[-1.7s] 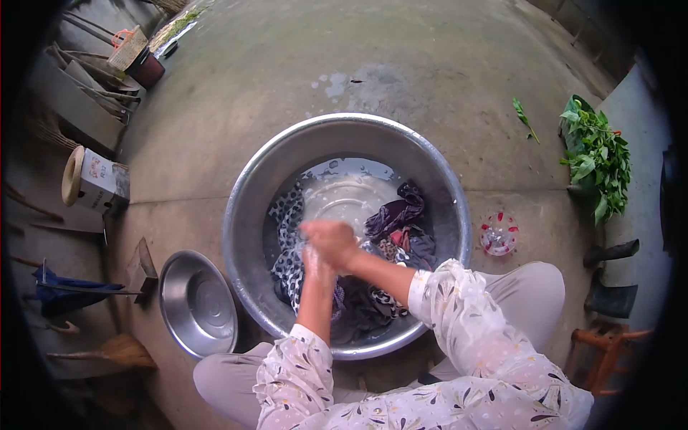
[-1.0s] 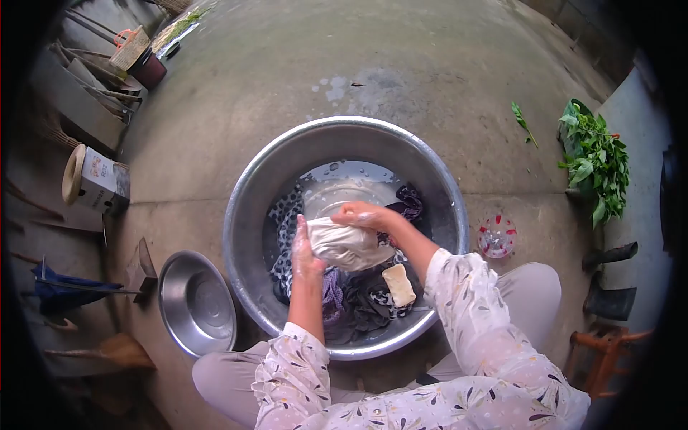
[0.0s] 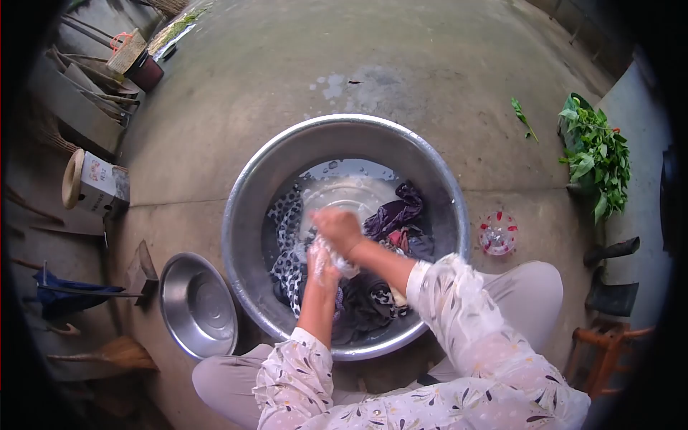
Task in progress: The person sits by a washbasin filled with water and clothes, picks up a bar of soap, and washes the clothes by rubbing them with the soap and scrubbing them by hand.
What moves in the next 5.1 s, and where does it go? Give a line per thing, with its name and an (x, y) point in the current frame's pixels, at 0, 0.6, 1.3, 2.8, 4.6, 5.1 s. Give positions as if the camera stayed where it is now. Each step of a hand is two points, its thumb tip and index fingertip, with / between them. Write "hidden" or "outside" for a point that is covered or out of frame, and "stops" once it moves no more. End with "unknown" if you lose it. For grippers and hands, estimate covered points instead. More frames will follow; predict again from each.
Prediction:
cream-white cloth: (338, 256) (346, 243) (336, 251) (316, 218) (336, 252) (337, 257)
left hand: (314, 223)/(320, 223) (325, 217)/(340, 219) (287, 235)/(298, 237) (290, 213)/(288, 206) (314, 231)/(324, 229) (317, 231)/(325, 230)
right hand: (310, 216)/(319, 221) (322, 199)/(332, 210) (284, 267)/(294, 261) (325, 191)/(329, 186) (310, 220)/(318, 228) (309, 225)/(319, 231)

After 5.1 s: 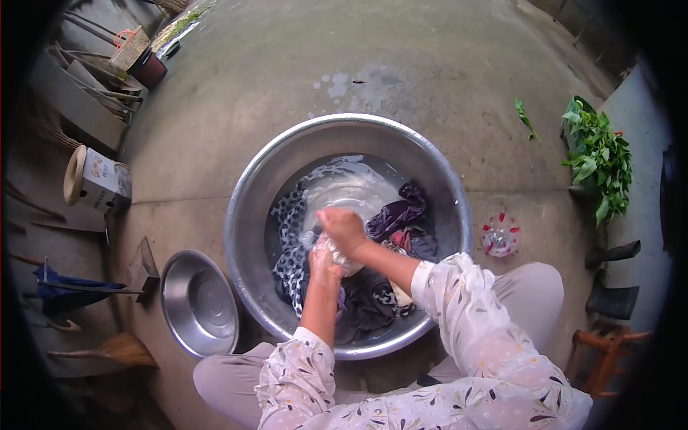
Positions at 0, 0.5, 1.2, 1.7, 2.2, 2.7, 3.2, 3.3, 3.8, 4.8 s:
cream-white cloth: (341, 256) (346, 250) (343, 251) (328, 253) (343, 252) (342, 235) (323, 225) (317, 232) (329, 241) (320, 235)
left hand: (321, 230)/(328, 229) (311, 232)/(318, 228) (323, 227)/(335, 227) (316, 226)/(327, 225) (305, 234)/(313, 228) (312, 213)/(328, 212) (291, 219)/(300, 216) (293, 227)/(302, 225) (303, 233)/(312, 229) (295, 227)/(304, 227)
right hand: (313, 224)/(323, 230) (301, 242)/(309, 246) (319, 218)/(328, 225) (308, 227)/(318, 234) (292, 256)/(301, 257) (327, 195)/(330, 213) (330, 204)/(324, 206) (302, 236)/(304, 230) (293, 255)/(300, 256) (320, 225)/(319, 215)

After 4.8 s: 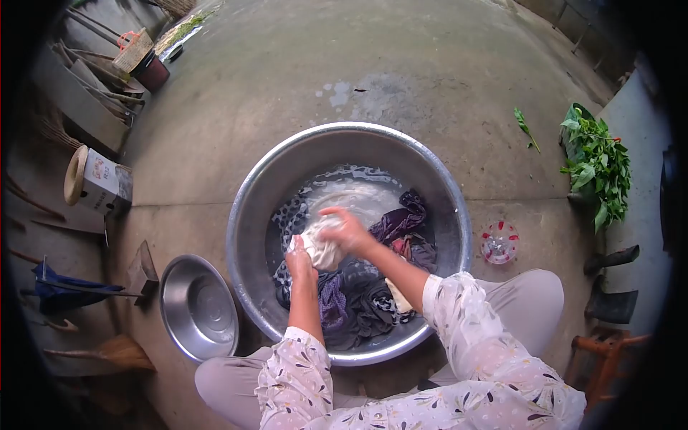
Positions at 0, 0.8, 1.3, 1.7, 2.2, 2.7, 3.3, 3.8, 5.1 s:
cream-white cloth: (321, 242) (342, 256) (317, 238) (307, 257) (304, 264) (336, 237) (298, 254) (320, 252) (318, 250)
left hand: (297, 234)/(306, 234) (332, 233)/(338, 235) (276, 233)/(281, 232) (284, 241)/(297, 240) (311, 235)/(325, 230) (312, 232)/(316, 231) (292, 241)/(300, 245) (318, 238)/(330, 235) (305, 247)/(306, 252)
right hand: (321, 232)/(320, 222) (331, 217)/(338, 226) (354, 238)/(356, 219) (299, 274)/(296, 253) (304, 256)/(309, 259) (348, 224)/(352, 224) (289, 269)/(295, 262) (308, 234)/(320, 239) (300, 259)/(305, 262)

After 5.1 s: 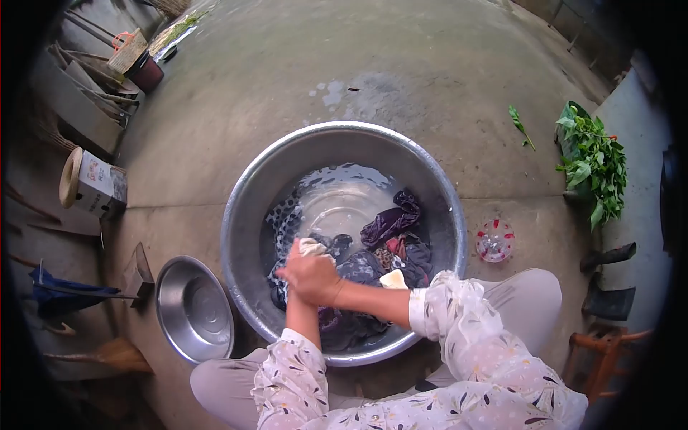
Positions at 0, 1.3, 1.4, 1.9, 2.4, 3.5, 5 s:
cream-white cloth: (312, 250) (324, 227) (326, 226) (317, 231) (323, 221) (298, 240) (322, 241)
left hand: (299, 247)/(299, 253) (305, 241)/(299, 241) (304, 236)/(303, 236) (323, 221)/(321, 228) (299, 223)/(316, 227) (286, 231)/(302, 232) (311, 219)/(321, 222)
right hand: (293, 260)/(298, 263) (354, 209)/(355, 203) (347, 210)/(347, 202) (310, 217)/(316, 220) (325, 218)/(328, 212) (298, 248)/(299, 247) (312, 226)/(317, 229)

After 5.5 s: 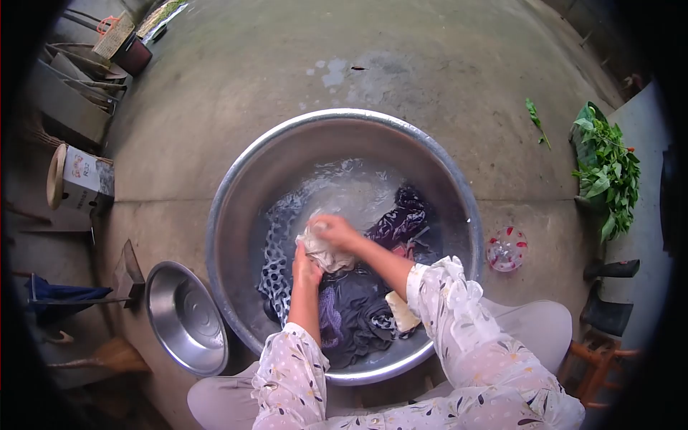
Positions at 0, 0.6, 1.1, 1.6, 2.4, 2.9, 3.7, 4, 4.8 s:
cream-white cloth: (326, 245) (328, 256) (333, 233) (312, 255) (318, 228) (331, 254) (317, 240) (304, 245) (341, 227)
left hand: (301, 240)/(309, 237) (292, 234)/(303, 239) (290, 237)/(299, 239) (333, 240)/(323, 248) (301, 235)/(316, 233) (306, 228)/(320, 229) (284, 240)/(310, 231) (287, 245)/(303, 236) (310, 244)/(304, 244)
right hand: (318, 229)/(315, 224) (281, 275)/(287, 265) (354, 197)/(364, 189) (301, 241)/(308, 244) (331, 221)/(330, 212) (314, 231)/(321, 231) (315, 232)/(315, 228) (288, 273)/(292, 268) (358, 198)/(366, 193)

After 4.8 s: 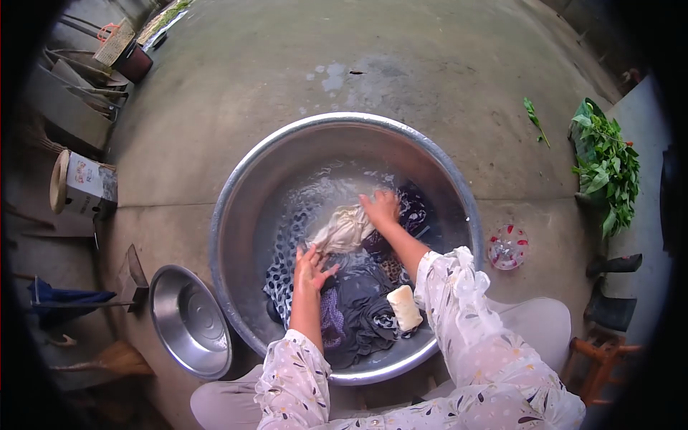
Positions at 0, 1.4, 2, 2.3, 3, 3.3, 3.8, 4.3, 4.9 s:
cream-white cloth: (342, 229) (315, 250) (325, 252) (334, 254) (329, 254) (241, 245) (205, 348) stops
dark purple patterned cloth: (407, 214) (407, 214) (407, 214) (407, 214) (407, 214) (407, 214) (372, 226) (362, 223) (342, 227)
left hand: (312, 245)/(306, 246) (295, 241)/(316, 247) (308, 229)/(325, 226) (313, 229)/(340, 222) (340, 256)/(330, 254) (244, 253)/(228, 242) (177, 318)/(157, 299) (292, 235)/(291, 237) (307, 230)/(320, 236)
right hand: (358, 200)/(367, 194) (316, 256)/(312, 247) (329, 221)/(320, 218) (341, 211)/(319, 210) (323, 225)/(320, 228) (345, 231)/(357, 213) (351, 203)/(356, 205) (390, 208)/(392, 194) (348, 225)/(347, 210)

